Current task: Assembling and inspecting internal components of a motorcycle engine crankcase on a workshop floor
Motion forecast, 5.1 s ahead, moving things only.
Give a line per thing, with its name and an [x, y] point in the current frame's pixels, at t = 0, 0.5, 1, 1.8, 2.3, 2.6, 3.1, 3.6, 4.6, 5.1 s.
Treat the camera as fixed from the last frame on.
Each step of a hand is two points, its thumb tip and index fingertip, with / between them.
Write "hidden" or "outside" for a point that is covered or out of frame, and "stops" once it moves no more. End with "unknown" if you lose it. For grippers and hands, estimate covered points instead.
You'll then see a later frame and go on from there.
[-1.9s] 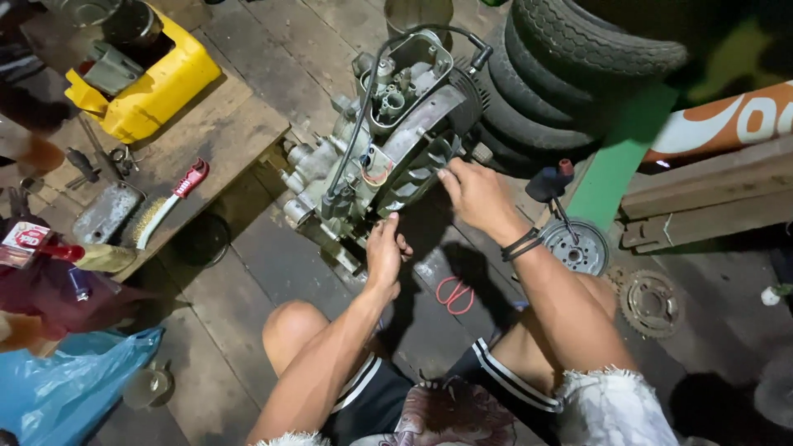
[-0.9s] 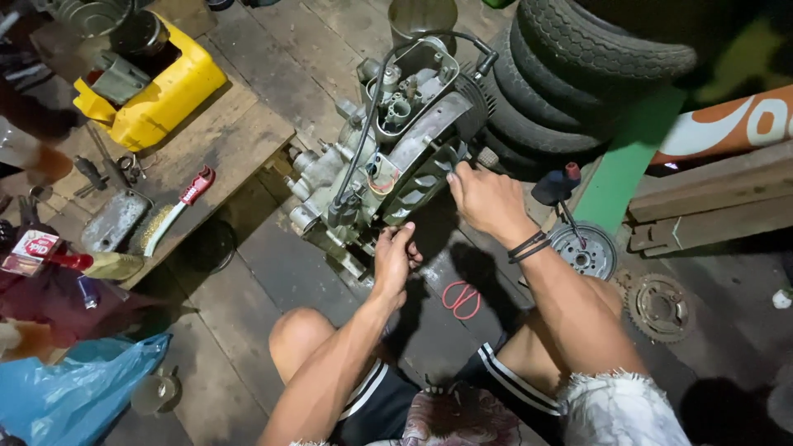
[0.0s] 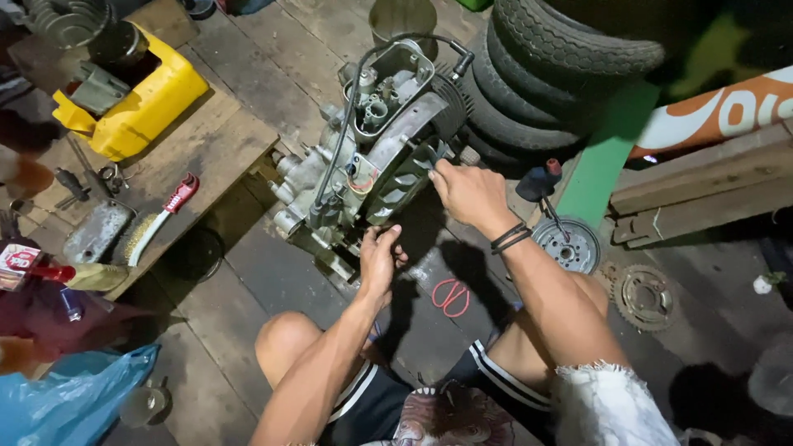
small metal wrench: [425, 165] [427, 171] [436, 168] [437, 168] [450, 157] [430, 163] [452, 173] [450, 156] [449, 168] [452, 170]
left hand: [396, 226]/[387, 227] [398, 228]/[387, 229] [393, 224]/[391, 228] [390, 225]/[396, 234] [391, 219]/[394, 226] [393, 221]/[394, 229] [394, 219]/[399, 210] [398, 224]/[400, 219] [388, 220]/[393, 214] [387, 221]/[393, 214]
right hand: [437, 174]/[450, 183] [434, 185]/[445, 190] [449, 177]/[459, 182] [447, 176]/[456, 183] [462, 164]/[470, 179] [437, 172]/[450, 180] [461, 175]/[470, 183] [456, 166]/[467, 181] [458, 175]/[470, 186] [462, 175]/[474, 187]

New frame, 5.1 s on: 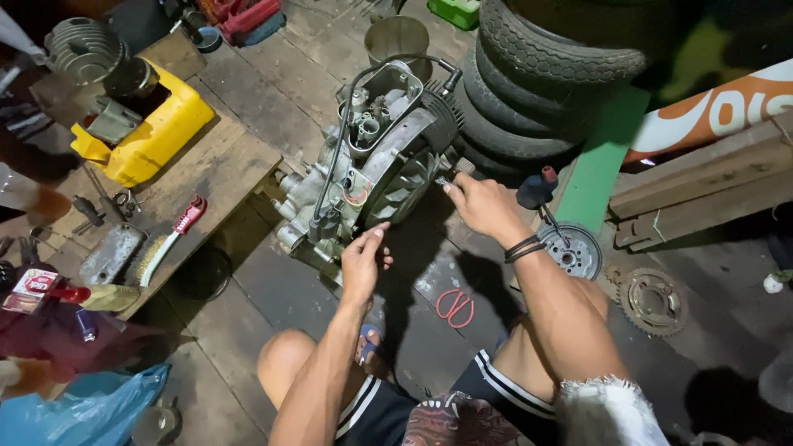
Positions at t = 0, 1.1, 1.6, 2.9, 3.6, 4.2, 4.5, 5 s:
left hand: [380, 232]/[386, 226] [332, 231]/[380, 262] [302, 242]/[371, 189] [263, 232]/[321, 172] [265, 235]/[329, 178] stops

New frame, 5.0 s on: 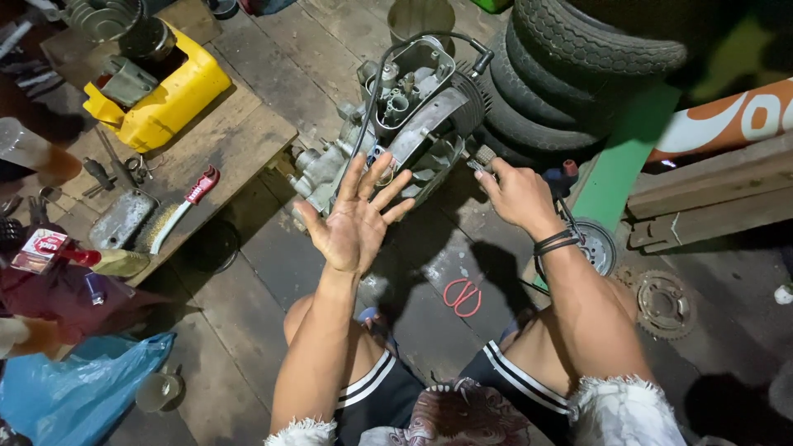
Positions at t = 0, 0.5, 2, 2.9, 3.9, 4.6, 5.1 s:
small metal wrench: [476, 166] [495, 145] [469, 171] [467, 162] [467, 150] [475, 148] [465, 148]
left hand: [296, 208]/[363, 154] [302, 211]/[371, 160] [430, 231]/[414, 198] [425, 241]/[412, 200] [434, 247]/[416, 204] [443, 257]/[431, 227] [435, 234]/[422, 195]
right hand: [484, 175]/[494, 182] [500, 155]/[503, 157] [484, 181]/[491, 181] [482, 173]/[485, 171] [479, 166]/[484, 164] [485, 154]/[490, 155] [473, 162]/[476, 159]

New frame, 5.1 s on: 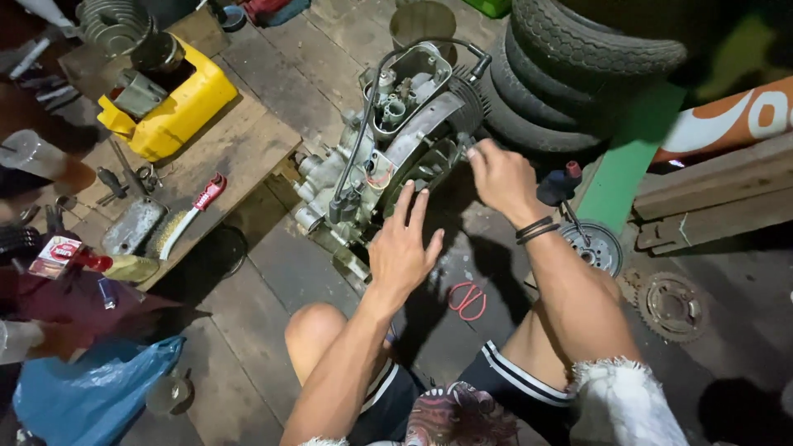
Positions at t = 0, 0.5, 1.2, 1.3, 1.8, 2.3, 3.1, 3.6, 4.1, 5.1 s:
small metal wrench: [467, 144] [470, 166] [465, 159] [463, 160] [452, 171] [439, 170] [450, 168] stops
left hand: [438, 230]/[424, 191] [430, 235]/[405, 194] [431, 240]/[401, 217] [432, 239]/[401, 217] [401, 212]/[407, 216] [401, 206]/[407, 218] stops
right hand: [475, 158]/[479, 154] [485, 173]/[486, 173] [480, 166]/[478, 161] [480, 166]/[476, 163] [467, 181]/[469, 168] [446, 174]/[446, 174] [455, 173]/[463, 176] [447, 172]/[458, 180] [446, 173]/[456, 179] [449, 170]/[462, 177]

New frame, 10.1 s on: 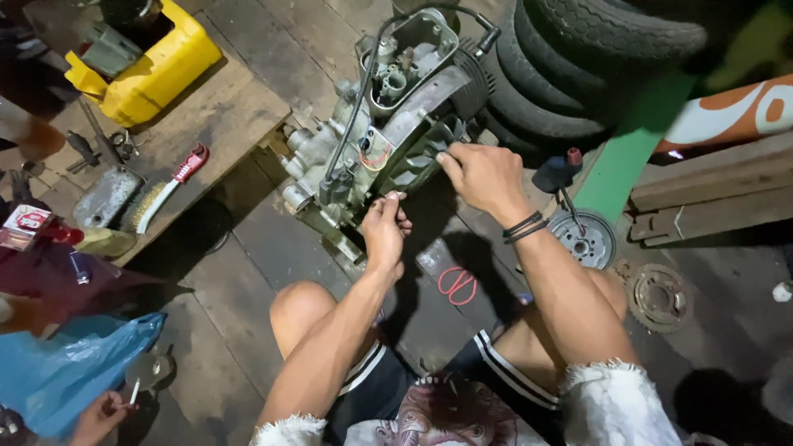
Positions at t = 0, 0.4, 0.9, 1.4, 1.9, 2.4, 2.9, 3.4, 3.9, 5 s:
right hand: [445, 157]/[459, 168] [458, 155]/[469, 171] [450, 159]/[461, 169] [447, 160]/[451, 170] [451, 160]/[457, 169] [459, 157]/[464, 170] [458, 156]/[461, 167] [441, 164]/[448, 169] [442, 169]/[447, 183] [439, 167]/[442, 168]

